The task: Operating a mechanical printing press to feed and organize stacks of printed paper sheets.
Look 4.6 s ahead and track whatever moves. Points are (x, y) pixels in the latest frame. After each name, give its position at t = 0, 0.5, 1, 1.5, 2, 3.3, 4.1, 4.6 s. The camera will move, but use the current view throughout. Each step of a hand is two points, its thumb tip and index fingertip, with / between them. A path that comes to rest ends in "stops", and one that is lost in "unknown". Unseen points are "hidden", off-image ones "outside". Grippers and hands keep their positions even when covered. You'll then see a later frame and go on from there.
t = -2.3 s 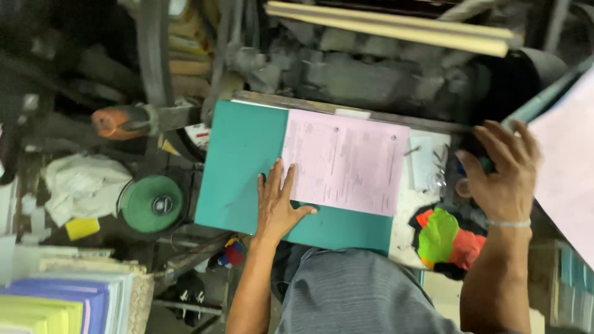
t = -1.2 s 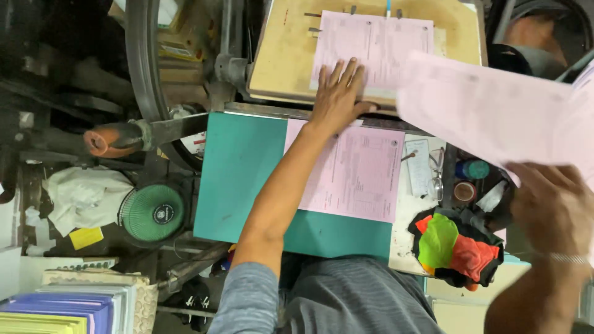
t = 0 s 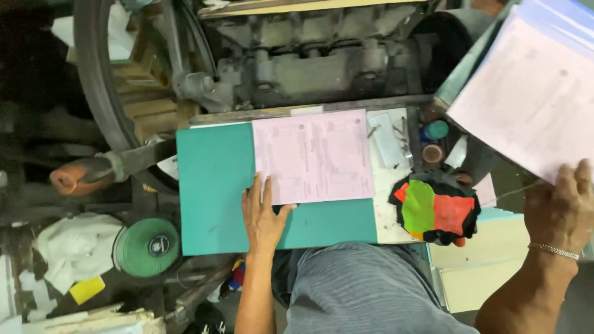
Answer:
pink printed sheet: hidden hidden (316, 80) (296, 156) (300, 167) (300, 167) hidden hidden
pink printed sheet: (529, 107) (512, 112) (361, 50) (336, 40) hidden (319, 136) (313, 163) (313, 163)
pink printed sheet: hidden hidden (499, 113) (499, 113) (520, 99) (331, 35) (322, 108) (315, 161)
pink printed sheet: hidden hidden hidden hidden hidden hidden (529, 121) (496, 116)
left hand: (297, 209)/(270, 177) (306, 166)/(290, 143) (312, 119)/(309, 102) (300, 207)/(270, 178) (306, 204)/(274, 167) (285, 176)/(285, 161) (312, 202)/(284, 166) (408, 128)/(410, 122)
right hand: (532, 182)/(569, 170) (538, 193)/(528, 183) (410, 76)/(396, 79) (376, 78)/(364, 55) (489, 140)/(494, 127) (391, 57)/(384, 56) (492, 156)/(506, 139) (510, 163)/(509, 159)

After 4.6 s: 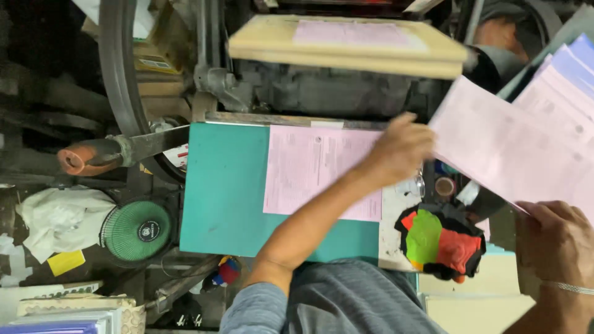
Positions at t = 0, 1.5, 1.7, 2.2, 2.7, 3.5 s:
pink printed sheet: (515, 153) hidden hidden (362, 48) (339, 168) (327, 162)
pink printed sheet: hidden (557, 183) (552, 191) (445, 86) (361, 41) hidden
pink printed sheet: hidden hidden hidden (519, 97) (519, 97) (591, 205)
left hand: (424, 152)/(427, 146) (355, 218)/(344, 177) (464, 231)/(487, 188) (351, 108)/(342, 60) (286, 198)/(294, 184) (303, 212)/(284, 168)
right hand: (522, 205)/(522, 200) (512, 198)/(520, 187) (498, 204)/(499, 197) (496, 141)/(484, 136) (397, 72)/(392, 65) (520, 200)/(539, 179)

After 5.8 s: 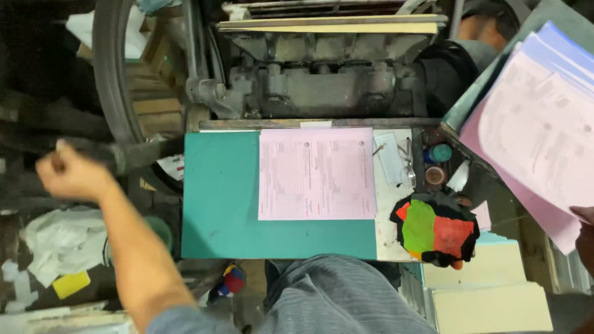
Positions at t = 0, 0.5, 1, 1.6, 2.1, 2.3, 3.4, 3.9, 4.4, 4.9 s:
metal lever with orange handle: (74, 158) (75, 184) stops
pink printed sheet: hidden (377, 69) (326, 50) (331, 54) (336, 57) (338, 59) (320, 173) (320, 173) (320, 173) hidden
pink printed sheet: hidden hidden hidden (539, 165) (471, 152) (420, 114) hidden hidden (338, 55) (305, 191)
pink printed sheet: hidden hidden hidden hidden (545, 127) (545, 127) (545, 127) (548, 156) (426, 97) (338, 54)
left hand: (62, 142)/(63, 157) (299, 229)/(267, 187) (299, 227)/(273, 187) (329, 197)/(316, 163) (372, 150)/(379, 132) (344, 109)/(330, 71) (299, 224)/(275, 189) (299, 216)/(269, 178) (340, 108)/(323, 68) (276, 218)/(282, 205)

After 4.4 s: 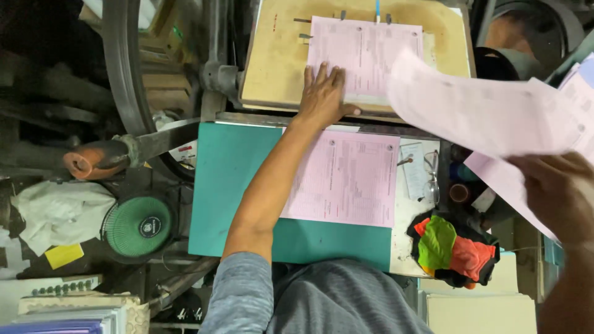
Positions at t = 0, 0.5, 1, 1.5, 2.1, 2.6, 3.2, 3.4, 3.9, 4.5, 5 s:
pink printed sheet: (364, 60) (324, 197) (328, 195) (328, 195) (328, 195) hidden hidden hidden hidden hidden hidden
pink printed sheet: (447, 110) (360, 58) hidden hidden (355, 110) (321, 199) (350, 211) (350, 211) (350, 211) hidden hidden
pink printed sheet: hidden hidden (526, 164) (541, 190) (390, 81) (357, 73) (363, 72) (364, 72) (369, 71) (333, 188) (342, 216)
pink printed sheet: hidden hidden hidden hidden (545, 170) (545, 170) (545, 170) (557, 183) (480, 142) (363, 55) (363, 59)
left hand: (357, 113)/(344, 71) (285, 219)/(293, 207) (303, 239)/(279, 205) (305, 221)/(284, 185) (327, 137)/(328, 119) (298, 235)/(283, 207) (320, 227)/(305, 189) (403, 229)/(406, 192) (385, 139)/(388, 105) (285, 217)/(290, 205) (303, 237)/(287, 199)

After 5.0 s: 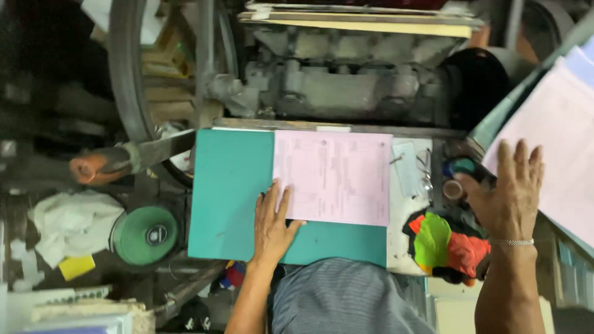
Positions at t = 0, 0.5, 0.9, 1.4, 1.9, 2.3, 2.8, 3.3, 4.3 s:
pink printed sheet: (358, 51) (357, 55) (356, 59) (334, 145) (329, 183) (329, 183) (329, 183) (329, 183) hidden
pink printed sheet: (552, 148) (535, 164) (457, 107) (369, 54) (365, 52) (362, 50) (356, 47) (351, 120) (332, 183)
pink printed sheet: hidden hidden (544, 141) (544, 141) (544, 141) (559, 164) (493, 147) (379, 60) hidden
pink printed sheet: hidden hidden hidden hidden hidden hidden hidden (543, 136) (549, 164)
left hand: (304, 224)/(287, 187) (437, 205)/(447, 180) (367, 118)/(369, 90) (290, 184)/(297, 168) (307, 233)/(286, 194) (318, 217)/(298, 173) (400, 149)/(405, 136) (318, 153)/(319, 141) (339, 212)/(325, 172)
right hand: (463, 172)/(488, 148) (491, 189)/(483, 182) (493, 174)/(486, 167) (419, 83)/(415, 80) (432, 137)/(447, 115) (506, 182)/(523, 174) (524, 208)/(516, 201) (430, 88)/(427, 85) (499, 179)/(519, 172)

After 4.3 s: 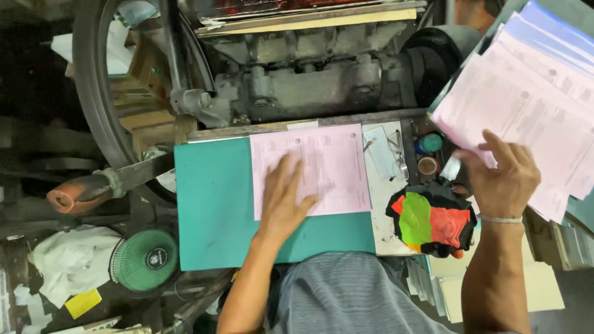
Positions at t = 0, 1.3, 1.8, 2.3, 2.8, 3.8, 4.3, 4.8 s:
pink printed sheet: (515, 125) (327, 47) (328, 52) (329, 57) (329, 63) (319, 168) stops
pink printed sheet: hidden hidden (538, 114) (545, 136) (433, 72) hidden hidden (337, 56)
pink printed sheet: hidden hidden hidden hidden (497, 141) (507, 119) (551, 141) (444, 82)
left hand: (321, 199)/(301, 161) (282, 216)/(277, 198) (303, 222)/(279, 180) (472, 158)/(472, 150) (310, 111)/(305, 81) (300, 224)/(273, 181) (493, 161)/(507, 144) (324, 112)/(314, 75)
right hand: (468, 146)/(485, 136) (372, 66)/(367, 57) (475, 146)/(486, 125) (522, 173)/(514, 165) (474, 98)/(467, 105) (458, 155)/(471, 134) (522, 171)/(513, 163) (500, 124)/(494, 124)

